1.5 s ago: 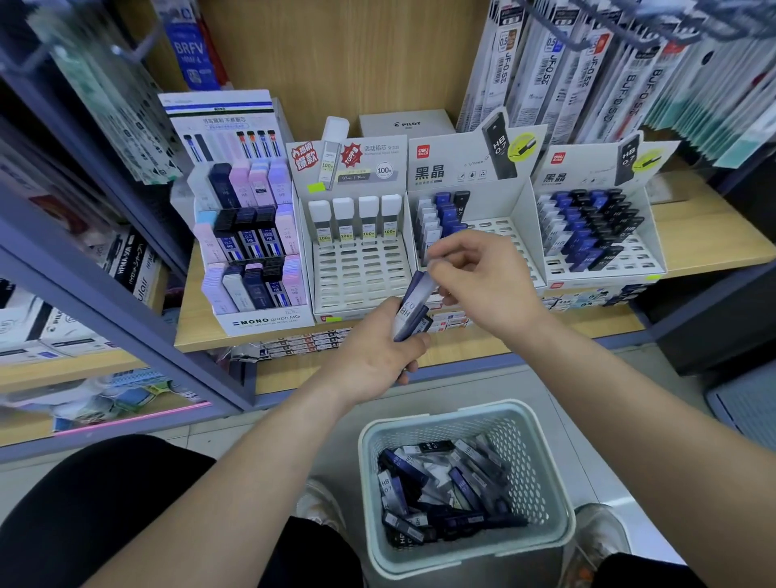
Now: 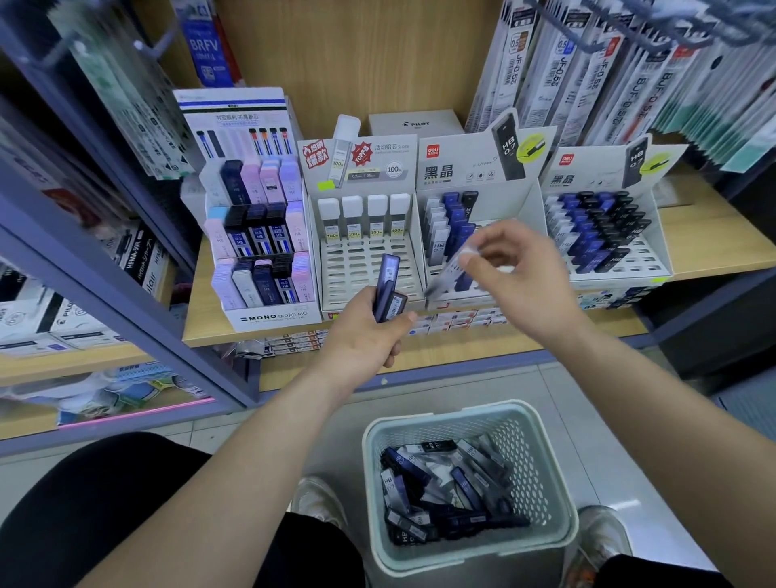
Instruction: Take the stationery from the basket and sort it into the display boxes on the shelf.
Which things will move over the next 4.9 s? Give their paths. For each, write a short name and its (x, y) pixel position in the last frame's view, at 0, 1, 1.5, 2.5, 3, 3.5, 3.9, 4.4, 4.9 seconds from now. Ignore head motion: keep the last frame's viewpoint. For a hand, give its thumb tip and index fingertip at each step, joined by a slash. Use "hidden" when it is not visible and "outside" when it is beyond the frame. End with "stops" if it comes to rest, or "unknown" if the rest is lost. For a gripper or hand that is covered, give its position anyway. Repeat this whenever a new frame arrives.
clear lead refill case: (447, 276) (440, 252) stops
blue lead refill case: (386, 284) (400, 285) (417, 285) (420, 310) (448, 336) (534, 224) (494, 206) (485, 206) (485, 204)
black lead refill case: (395, 307) (389, 304) (393, 300) (379, 296) (414, 295) (443, 260) (443, 244) (431, 255) (438, 243)
blue lead refill case: hidden (378, 299) (381, 297) (367, 287) (399, 286) (425, 258) (426, 245) (415, 260) (420, 251)
left hand: (411, 310)/(402, 307) (406, 305)/(403, 300) (410, 302)/(410, 299) (396, 296)/(392, 287) (428, 300)/(426, 288) (444, 275)/(447, 275) (444, 254)/(449, 245) (431, 275)/(436, 266) (435, 263)/(445, 252)
right hand: (463, 255)/(467, 251) (448, 236)/(442, 233) (419, 261)/(409, 249) (429, 336)/(438, 314) (430, 331)/(430, 283) (550, 201)/(551, 190) (508, 197)/(506, 191) (504, 189)/(491, 183) (461, 215)/(455, 213)

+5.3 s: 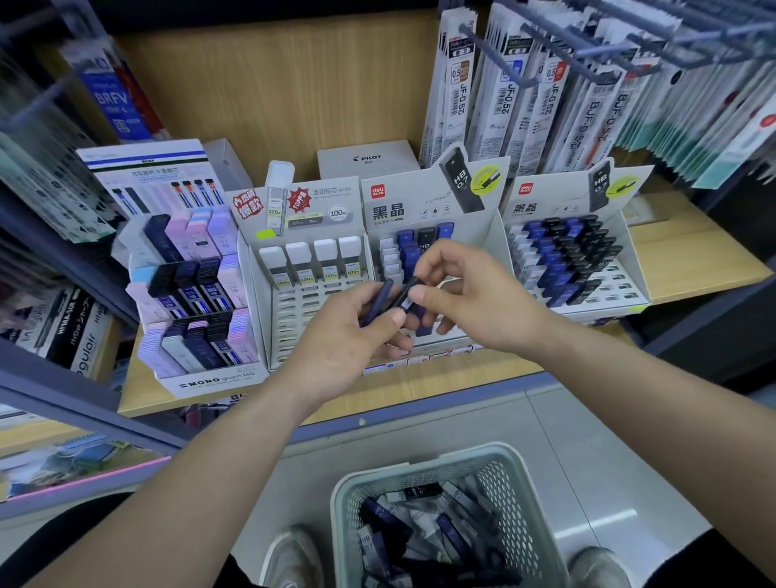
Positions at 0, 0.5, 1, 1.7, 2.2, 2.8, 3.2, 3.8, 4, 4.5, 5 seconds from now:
black lead refill case: (406, 297) (402, 303) (463, 309) (649, 251) (613, 265) stops
blue lead refill case: (377, 302) (361, 292) (421, 288) (533, 300) (529, 296) (541, 300) (533, 287) (582, 250) (611, 221) (594, 228) (589, 228)
left hand: (397, 311)/(409, 301) (383, 305)/(393, 290) (444, 304)/(447, 281) (531, 309)/(547, 298) (524, 307)/(543, 298) (546, 312)/(552, 301) (538, 284)/(540, 277) (540, 296)/(539, 283) (537, 327)/(524, 300) (530, 330)/(517, 301) (528, 333)/(516, 305)
right hand: (414, 290)/(422, 283) (417, 314)/(425, 297) (477, 330)/(458, 282) (655, 240)/(661, 230) (624, 262)/(616, 256) (535, 266)/(547, 277) (542, 302)/(543, 315) (599, 225)/(598, 218) (632, 210)/(626, 206) (600, 235)/(592, 231) (593, 233)/(582, 229)

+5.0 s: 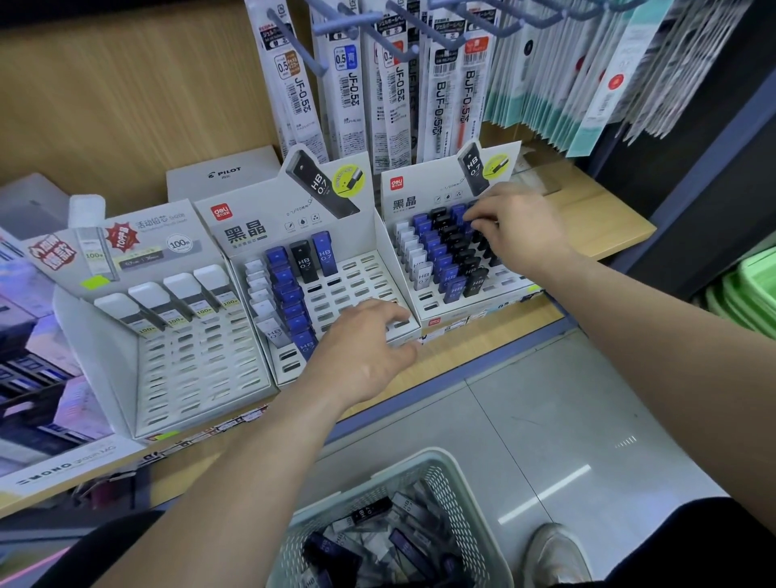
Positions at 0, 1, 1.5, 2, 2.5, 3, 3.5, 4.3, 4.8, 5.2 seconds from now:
pale green plastic basket: (389, 537) (389, 537) (377, 553) (374, 560) (372, 560) (371, 558) (371, 560) (374, 560) (382, 558) outside
bunch of clear lead refill cases: hidden hidden hidden hidden hidden hidden (435, 539) (435, 544) (414, 528) (370, 573)
left hand: (420, 338)/(409, 308) (367, 556)/(363, 515) (419, 556)/(422, 494) (428, 557)/(433, 490) (427, 549)/(431, 501) (431, 543)/(428, 495) (434, 554)/(423, 512) (432, 570)/(420, 529) (426, 545)/(411, 531) outside/(391, 564)
right hand: (477, 219)/(468, 215) (462, 485)/(462, 447) (464, 525)/(469, 508) (462, 524)/(473, 528) (460, 526)/(475, 534) (460, 527)/(476, 536) (461, 528)/(476, 537) (460, 529)/(477, 540) (470, 523)/(478, 502) (403, 556)/(412, 551)

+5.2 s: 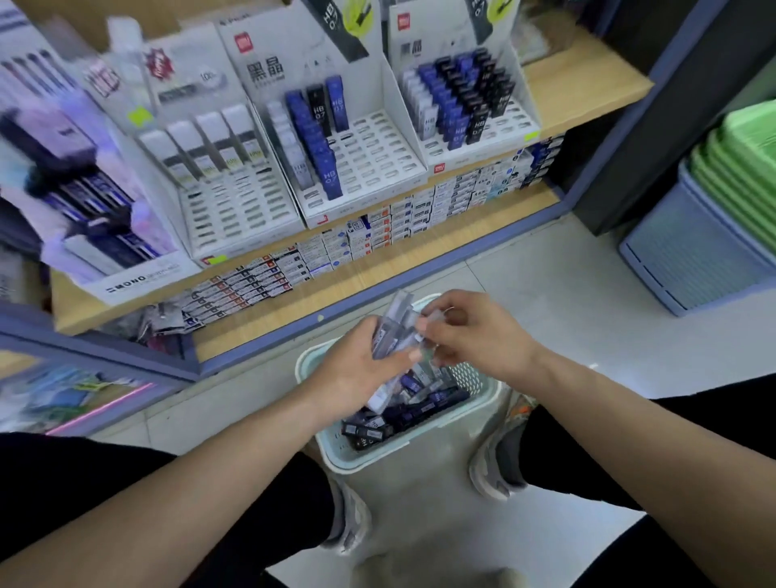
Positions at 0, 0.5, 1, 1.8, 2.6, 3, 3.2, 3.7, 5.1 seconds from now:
bunch of clear lead refill cases: (392, 333) (380, 315) (359, 281) (367, 273) (247, 217) (213, 225) (208, 213) (204, 209) (182, 190)
clear lead refill case: (421, 331) (427, 324) (413, 306) (427, 324) (345, 187) (280, 157) (281, 167) (282, 163) (258, 147)
left hand: (420, 347)/(407, 332) (423, 341)/(407, 316) (395, 297)/(378, 293) (402, 294)/(385, 286) (291, 234)/(262, 214) (252, 246)/(228, 235) (251, 232)/(230, 221) (244, 226)/(227, 216) (232, 199)/(214, 189)
right hand: (416, 321)/(423, 324) (430, 318)/(433, 310) (425, 316)/(428, 305) (420, 311)/(403, 312) (363, 157)/(359, 134) (305, 142)/(304, 136) (303, 152)/(295, 147) (298, 146)/(286, 146) (275, 242)/(234, 187)

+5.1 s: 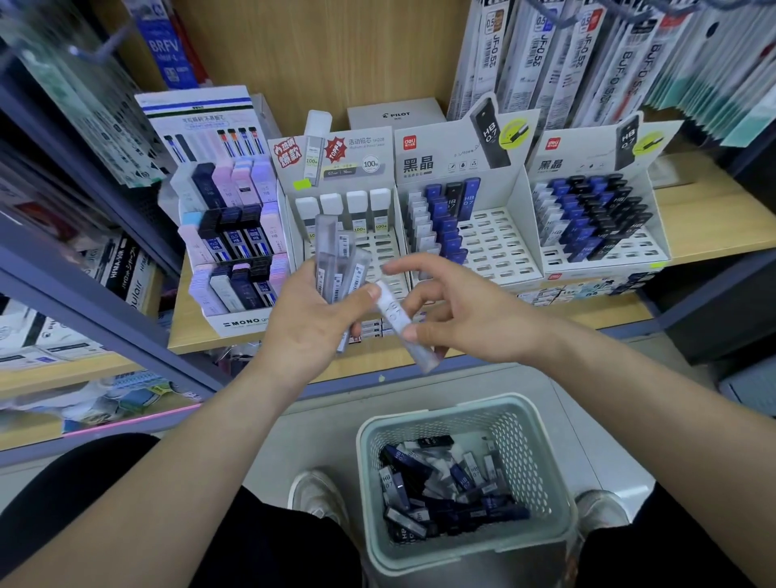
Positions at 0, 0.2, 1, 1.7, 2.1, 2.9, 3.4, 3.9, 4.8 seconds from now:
bunch of clear lead refill cases: (336, 267) (327, 271) (341, 290) (351, 290) (354, 290) (353, 265) (393, 267) (422, 262) (496, 226)
clear lead refill case: (404, 325) (441, 290) (432, 270) hidden hidden (433, 263) stops
clear lead refill case: hidden hidden hidden hidden (386, 289) (411, 288) (447, 294) (474, 292) (587, 211)
left hand: (376, 284)/(362, 270) (361, 288)/(349, 277) (373, 308)/(363, 296) (380, 311)/(373, 306) (384, 309)/(388, 302) (389, 279)/(379, 268) (429, 292)/(416, 277) (454, 284)/(443, 270) (524, 249)/(503, 232)
right hand: (406, 333)/(382, 274) (437, 269)/(433, 242) (439, 258)/(442, 251) (410, 259)/(397, 249) (394, 274)/(390, 264) (420, 301)/(419, 293) (458, 298)/(460, 283) (474, 298)/(456, 262) (608, 191)/(622, 183)

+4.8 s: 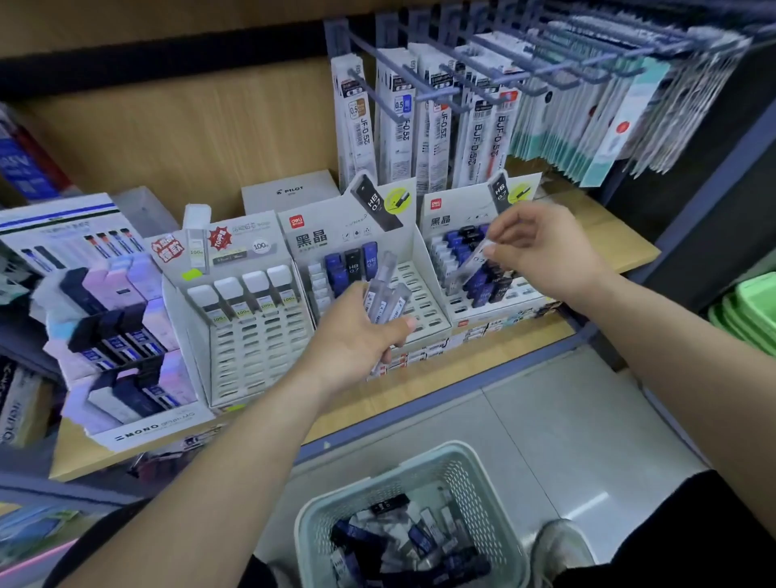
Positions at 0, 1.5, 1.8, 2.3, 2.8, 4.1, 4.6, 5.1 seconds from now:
bunch of clear lead refill cases: (386, 295) (404, 312) (402, 316) (372, 289) (351, 282) (294, 302) (314, 293) (276, 277)
clear lead refill case: (469, 267) (459, 288) hidden hidden hidden hidden hidden hidden
clear lead refill case: hidden (412, 293) (419, 292) (418, 292) (422, 306) (388, 257) hidden hidden
clear lead refill case: hidden hidden hidden hidden hidden (305, 313) (332, 311) (345, 289)
left hand: (414, 314)/(395, 298) (433, 328)/(417, 328) (436, 330)/(423, 326) (400, 291)/(394, 278) (380, 287)/(371, 279) (325, 304)/(304, 298) (354, 307)/(342, 298) (322, 274)/(315, 281)
right hand: (483, 248)/(492, 240) (463, 277)/(455, 274) (412, 289)/(399, 281) (436, 294)/(422, 284) (418, 293)/(416, 267) (398, 247)/(387, 238) (336, 282)/(333, 277) (350, 302)/(356, 289)

